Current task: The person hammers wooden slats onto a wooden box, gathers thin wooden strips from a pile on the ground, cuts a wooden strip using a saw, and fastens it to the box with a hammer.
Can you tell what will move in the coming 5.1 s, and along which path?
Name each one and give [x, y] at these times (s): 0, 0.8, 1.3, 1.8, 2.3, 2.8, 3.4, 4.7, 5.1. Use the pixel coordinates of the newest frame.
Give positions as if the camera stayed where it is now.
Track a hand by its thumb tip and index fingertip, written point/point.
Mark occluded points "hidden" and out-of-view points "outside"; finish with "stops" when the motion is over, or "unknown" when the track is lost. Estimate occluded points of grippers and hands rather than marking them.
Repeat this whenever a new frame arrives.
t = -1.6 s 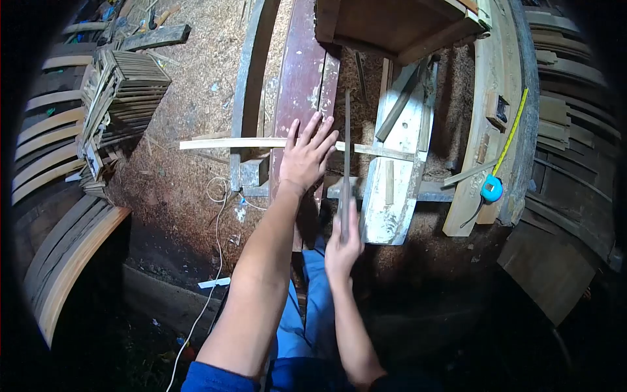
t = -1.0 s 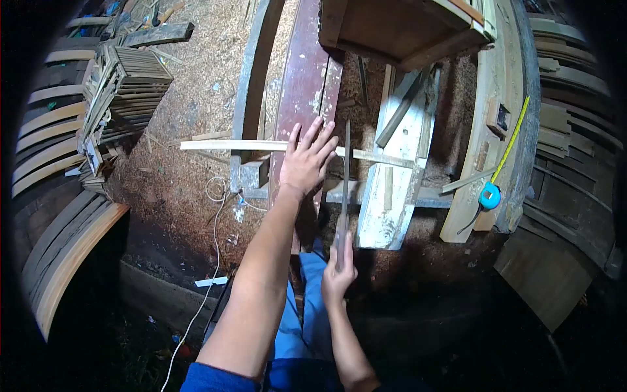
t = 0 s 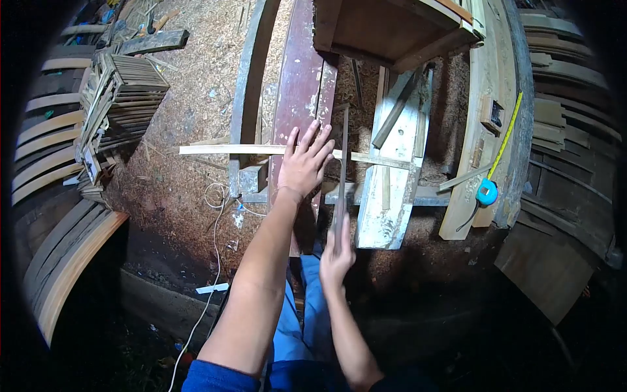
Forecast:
hand saw: [343, 181] [344, 175] [341, 201] [343, 202] [345, 203] [351, 194] [349, 186] [345, 157] [346, 186]
left hand: [330, 157]/[332, 141] [329, 156]/[330, 144] [326, 161]/[332, 146] [316, 160]/[333, 143] [317, 166]/[334, 144] [318, 160]/[331, 138] [327, 158]/[333, 140] [317, 169]/[333, 143] [316, 170]/[331, 145]
right hand: [331, 230]/[348, 213] [333, 226]/[351, 206] [331, 257]/[346, 240] [334, 255]/[348, 237] [337, 256]/[351, 238] [349, 244]/[362, 224] [341, 237]/[354, 222] [341, 208]/[354, 190] [339, 234]/[353, 218]

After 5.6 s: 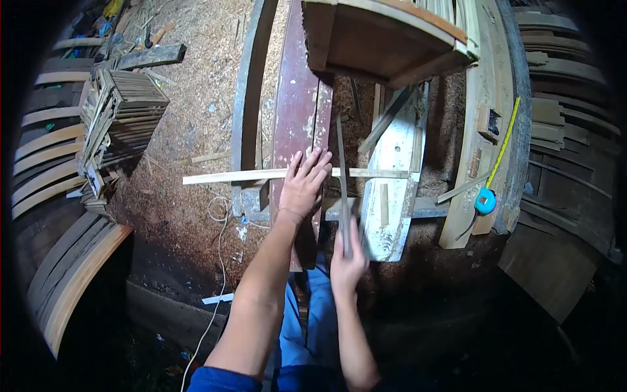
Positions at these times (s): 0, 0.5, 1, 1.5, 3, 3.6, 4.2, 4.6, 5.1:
hand saw: [343, 186] [347, 214] [347, 210] [343, 180] [346, 198] [350, 193] [344, 204] [347, 216] [348, 213]
right hand: [340, 235]/[354, 219] [343, 264]/[356, 247] [346, 255]/[358, 237] [344, 224]/[355, 204] [346, 236]/[358, 218] [351, 225]/[361, 206] [336, 250]/[350, 233] [343, 259]/[355, 243] [345, 257]/[359, 240]

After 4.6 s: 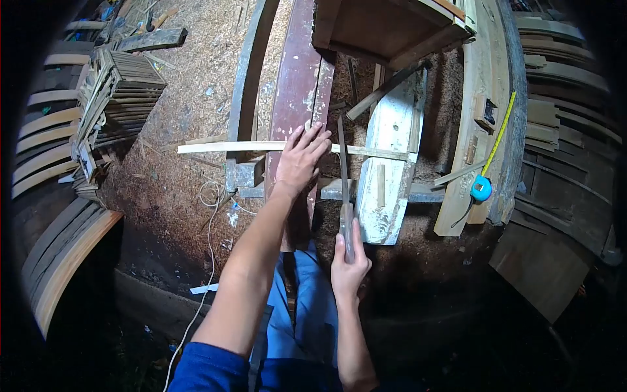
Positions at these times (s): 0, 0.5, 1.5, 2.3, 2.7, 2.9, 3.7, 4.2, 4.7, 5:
hand saw: [345, 188] [346, 185] [346, 188] [338, 173] [335, 173] [335, 173] [331, 188] [331, 190] [331, 179] [332, 169]
left hand: [316, 166]/[328, 141] [316, 158]/[328, 142] [317, 157]/[326, 146] [324, 144]/[324, 119] stops
right hand: [340, 233]/[353, 216] [343, 231]/[357, 213] [341, 229]/[355, 209] [333, 212]/[347, 195] [326, 214]/[341, 198] [326, 216]/[342, 199] [320, 229]/[338, 213] [320, 230]/[336, 213] [323, 219]/[340, 201] [323, 206]/[339, 190]

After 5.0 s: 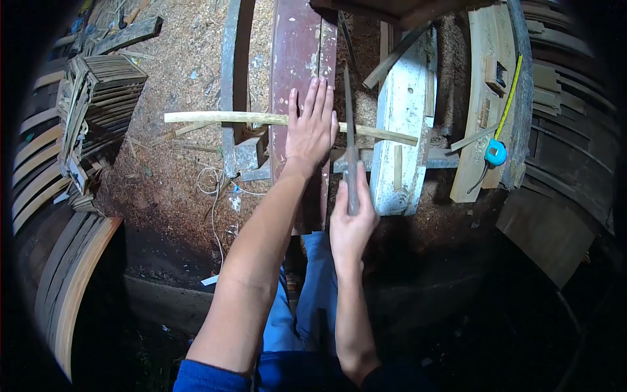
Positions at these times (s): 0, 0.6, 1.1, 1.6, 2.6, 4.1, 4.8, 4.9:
right hand: [344, 184]/[361, 164] [346, 184]/[362, 165] [344, 181]/[361, 161] [343, 185]/[360, 167] [348, 185]/[365, 169] [343, 182]/[361, 165] [339, 195]/[360, 178] [342, 173]/[360, 157]

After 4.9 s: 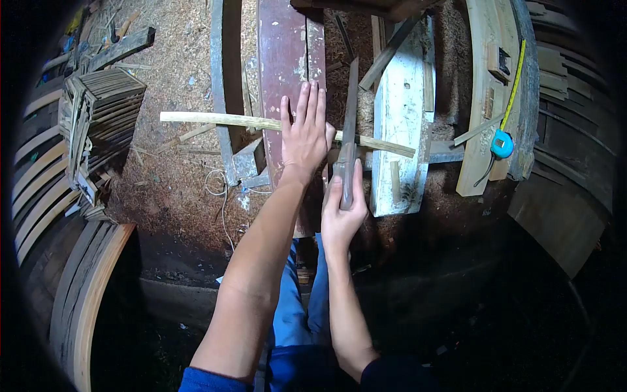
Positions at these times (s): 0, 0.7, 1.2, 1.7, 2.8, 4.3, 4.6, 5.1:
hand saw: [350, 135] [345, 159] [346, 141] [348, 152] [431, 101] hidden hidden hidden
left hand: [325, 123]/[320, 90] [326, 122]/[320, 87] [324, 118]/[320, 87] [324, 117]/[319, 86] [339, 144]/[341, 122] unknown
right hand: [337, 180]/[355, 162] [333, 208]/[352, 189] [333, 191]/[353, 172] [345, 201]/[360, 177] [415, 146]/[434, 128] unknown

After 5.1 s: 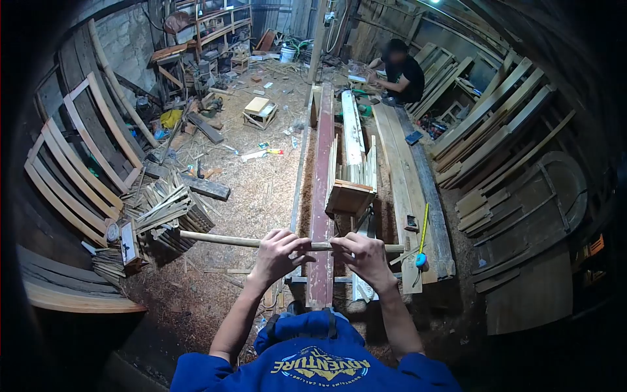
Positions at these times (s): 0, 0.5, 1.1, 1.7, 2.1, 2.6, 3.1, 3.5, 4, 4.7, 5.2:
long thin pale wooden strip: [292, 245] [284, 246] [263, 243] [316, 235] [325, 252] [301, 232] [310, 230] [336, 217] [327, 222] [377, 182] [378, 169]
left hand: [311, 255]/[307, 242] [295, 249]/[300, 242] [283, 231]/[284, 222] [313, 240]/[314, 231] [317, 231]/[318, 221] [280, 202]/[282, 201] [297, 217]/[294, 209] [313, 244]/[314, 239] [327, 271]/[325, 260] [361, 248]/[365, 242] [369, 212]/[366, 204]
right hand: [335, 253]/[335, 242] [333, 249]/[326, 242] [338, 217]/[342, 204] [327, 231]/[328, 227] [331, 228]/[331, 223] [345, 233]/[346, 228] [314, 239]/[315, 230] [329, 234]/[329, 227] [333, 254]/[328, 246] [366, 237]/[368, 226] [375, 200]/[376, 189]

